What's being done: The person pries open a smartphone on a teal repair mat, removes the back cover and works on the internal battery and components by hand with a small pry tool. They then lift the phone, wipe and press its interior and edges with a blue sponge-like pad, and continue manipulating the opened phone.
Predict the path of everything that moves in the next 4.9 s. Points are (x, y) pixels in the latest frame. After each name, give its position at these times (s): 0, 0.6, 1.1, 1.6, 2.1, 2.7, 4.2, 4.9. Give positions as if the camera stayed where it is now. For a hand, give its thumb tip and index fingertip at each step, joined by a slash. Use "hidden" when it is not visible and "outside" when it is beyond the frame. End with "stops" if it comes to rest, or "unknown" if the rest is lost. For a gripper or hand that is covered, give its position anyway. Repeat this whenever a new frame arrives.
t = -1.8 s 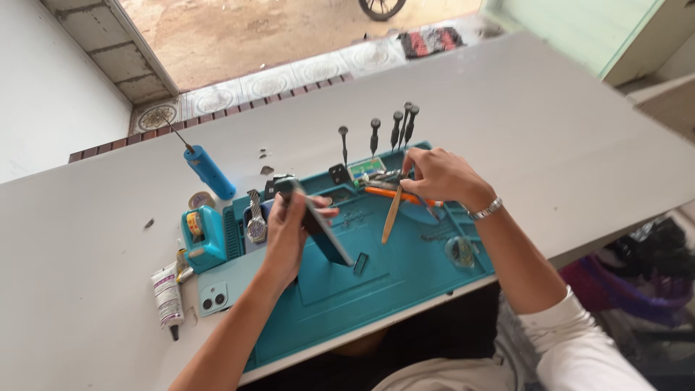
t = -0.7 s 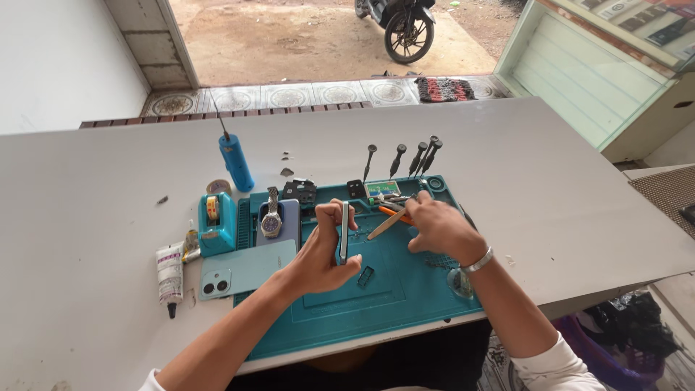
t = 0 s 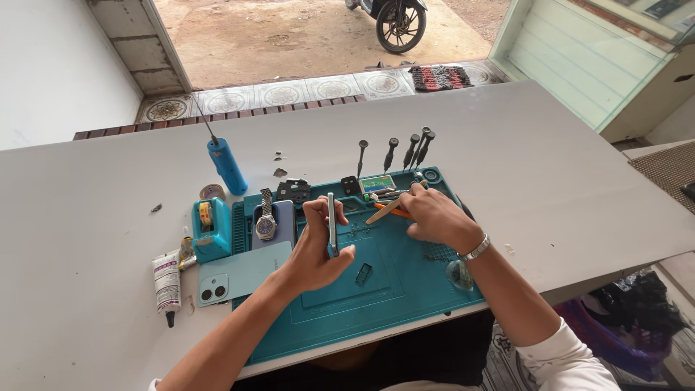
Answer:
opened smartphone: (331, 225) (328, 220) (327, 218) (330, 214) (327, 213) (326, 244) (338, 242) (342, 242)
blue plastic pry card: hidden hidden hidden (409, 212) (398, 193) (357, 230) (369, 221) (376, 219)
wooden-handled brush: (387, 209) (385, 208) (389, 191) (399, 193) stops
left hand: (348, 247)/(332, 217) (347, 241)/(330, 214) (348, 239)/(329, 212) (355, 234)/(329, 208) (350, 228)/(324, 208) (321, 207)/(336, 208) (339, 214)/(342, 209) (350, 220)/(347, 209)
right hand: (415, 233)/(407, 208) (415, 240)/(411, 211) (417, 220)/(410, 199) (405, 204)/(412, 199) (400, 182)/(404, 181) (359, 234)/(361, 210) (367, 223)/(367, 204) (368, 220)/(368, 214)

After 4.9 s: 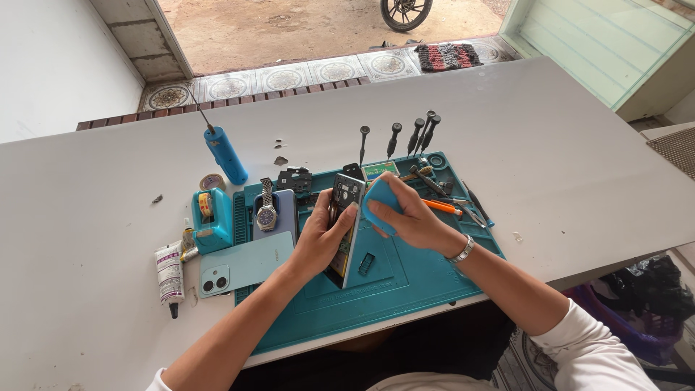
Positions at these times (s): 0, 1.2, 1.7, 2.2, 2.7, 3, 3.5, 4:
left hand: (353, 208)/(350, 196) (348, 207)/(345, 208) (349, 207)/(345, 208) (348, 207)/(349, 209) (344, 206)/(343, 210) stops
right hand: (372, 208)/(372, 202) (371, 200)/(373, 193) (371, 198)/(374, 193) (369, 200)/(369, 190) stops

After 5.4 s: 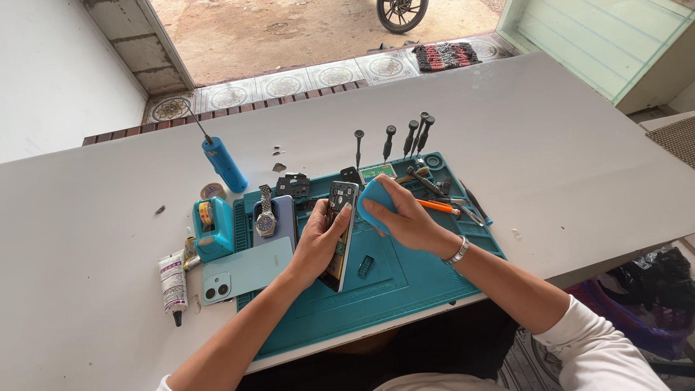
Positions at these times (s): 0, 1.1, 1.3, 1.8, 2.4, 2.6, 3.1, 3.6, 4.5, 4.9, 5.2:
blue plastic pry card: (376, 205) (374, 206) (371, 209) (369, 210) (375, 201) (379, 194) (380, 195) (380, 197) (366, 217) stops
left hand: (346, 209)/(345, 213) (345, 211)/(344, 218) (343, 210)/(344, 217) (342, 209)/(344, 214) (345, 210)/(329, 210) (347, 210)/(325, 207) (351, 213)/(327, 206) (353, 213)/(329, 206) (332, 206)/(340, 215) stops
right hand: (365, 206)/(365, 195) (364, 207)/(367, 199) (362, 209)/(365, 196) (359, 210)/(363, 201) (369, 194)/(374, 194) (374, 185)/(378, 189) (374, 184)/(379, 190) (373, 183)/(376, 190) (362, 211)/(361, 210) stops

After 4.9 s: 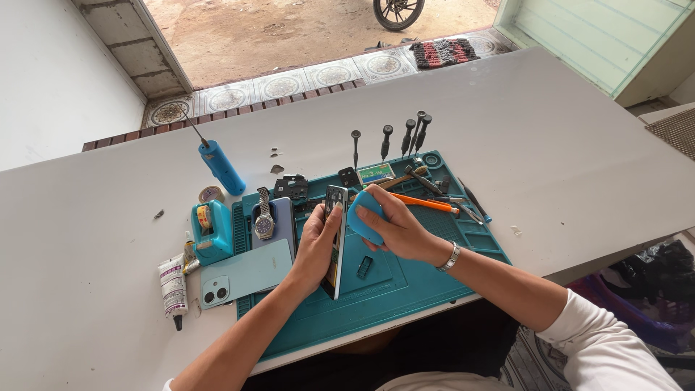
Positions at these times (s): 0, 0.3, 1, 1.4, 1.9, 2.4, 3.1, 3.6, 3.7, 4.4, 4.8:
opened smartphone: (336, 241) (335, 241) (337, 240) (339, 240) (341, 240) (345, 240) (344, 229) (348, 237) (351, 240) (316, 226) (327, 230)
blue plastic pry card: (367, 217) (367, 217) (368, 216) (368, 216) (368, 217) (369, 217) (372, 191) (380, 216) (381, 221) (368, 214) (352, 221)
left hand: (336, 209)/(344, 216) (336, 208)/(343, 219) (340, 211)/(336, 224) (341, 210)/(337, 222) (340, 209)/(337, 221) (343, 207)/(344, 218) (345, 206)/(336, 210) (355, 211)/(349, 212) (355, 213)/(351, 213) (304, 195)/(325, 211) (313, 195)/(327, 218)
right hand: (361, 213)/(360, 211) (362, 212)/(361, 211) (361, 212)/(363, 209) (363, 212)/(364, 212) (362, 214)/(363, 212) (364, 211)/(365, 214) (369, 194)/(368, 201) (374, 199)/(372, 216) (373, 202)/(374, 224) (373, 205)/(358, 213) (354, 232)/(336, 201)

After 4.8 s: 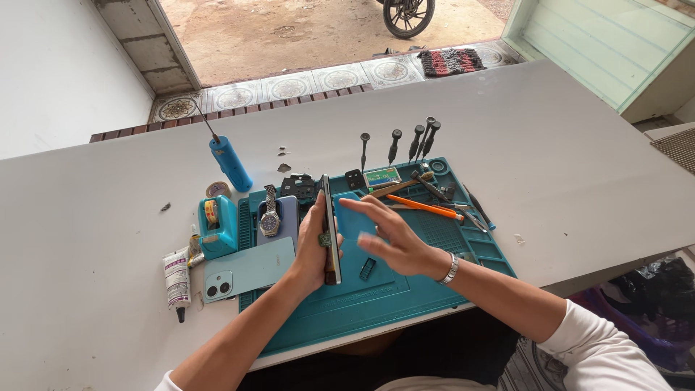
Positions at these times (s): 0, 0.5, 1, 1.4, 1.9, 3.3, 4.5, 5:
opened smartphone: (330, 230) (335, 232) (335, 230) (336, 232) (338, 234) (350, 234) (363, 240) (364, 239)
blue plastic pry card: (356, 223) (362, 223) (366, 217) (362, 227) (369, 229) (369, 256) (375, 283) (373, 280)
left hand: (319, 196)/(331, 219) (328, 197)/(338, 216) (327, 199)/(336, 214) (330, 199)/(339, 213) (335, 202)/(342, 213) (348, 211)/(355, 214) (361, 213)/(362, 237) (361, 213)/(364, 232)
right hand: (358, 234)/(341, 202) (365, 217)/(351, 194) (365, 216)/(370, 215) (361, 222)/(368, 219) (363, 218)/(366, 205) (367, 243)/(367, 250) (374, 270)/(376, 282) (379, 264)/(375, 277)

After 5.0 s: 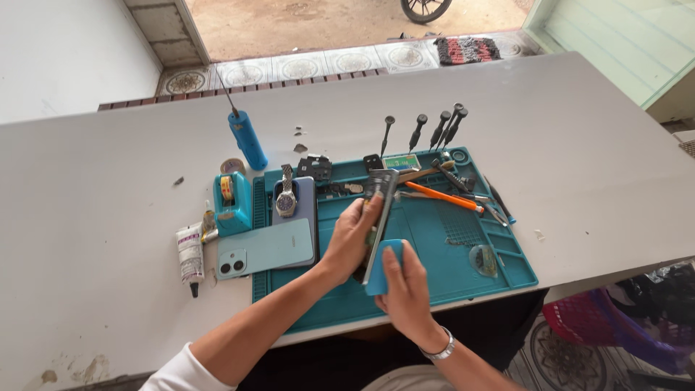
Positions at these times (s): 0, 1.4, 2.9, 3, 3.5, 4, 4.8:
opened smartphone: (376, 226) (343, 198) (349, 210) (352, 216) (361, 242) (330, 232) (372, 251)
blue plastic pry card: (383, 267) (407, 249) (411, 250) (410, 250) (402, 250) stops
left hand: (375, 200)/(376, 219) (343, 180)/(342, 185) (343, 177)/(360, 191) (348, 177)/(363, 197) (362, 191)/(372, 212) (332, 188)/(356, 210) (383, 203)/(385, 229)
right hand: (390, 252)/(385, 265) (419, 231)/(406, 251) (420, 231)/(407, 250) (418, 232)/(408, 253) (414, 238)/(403, 243) (414, 236)/(403, 247) (413, 243)/(403, 242)

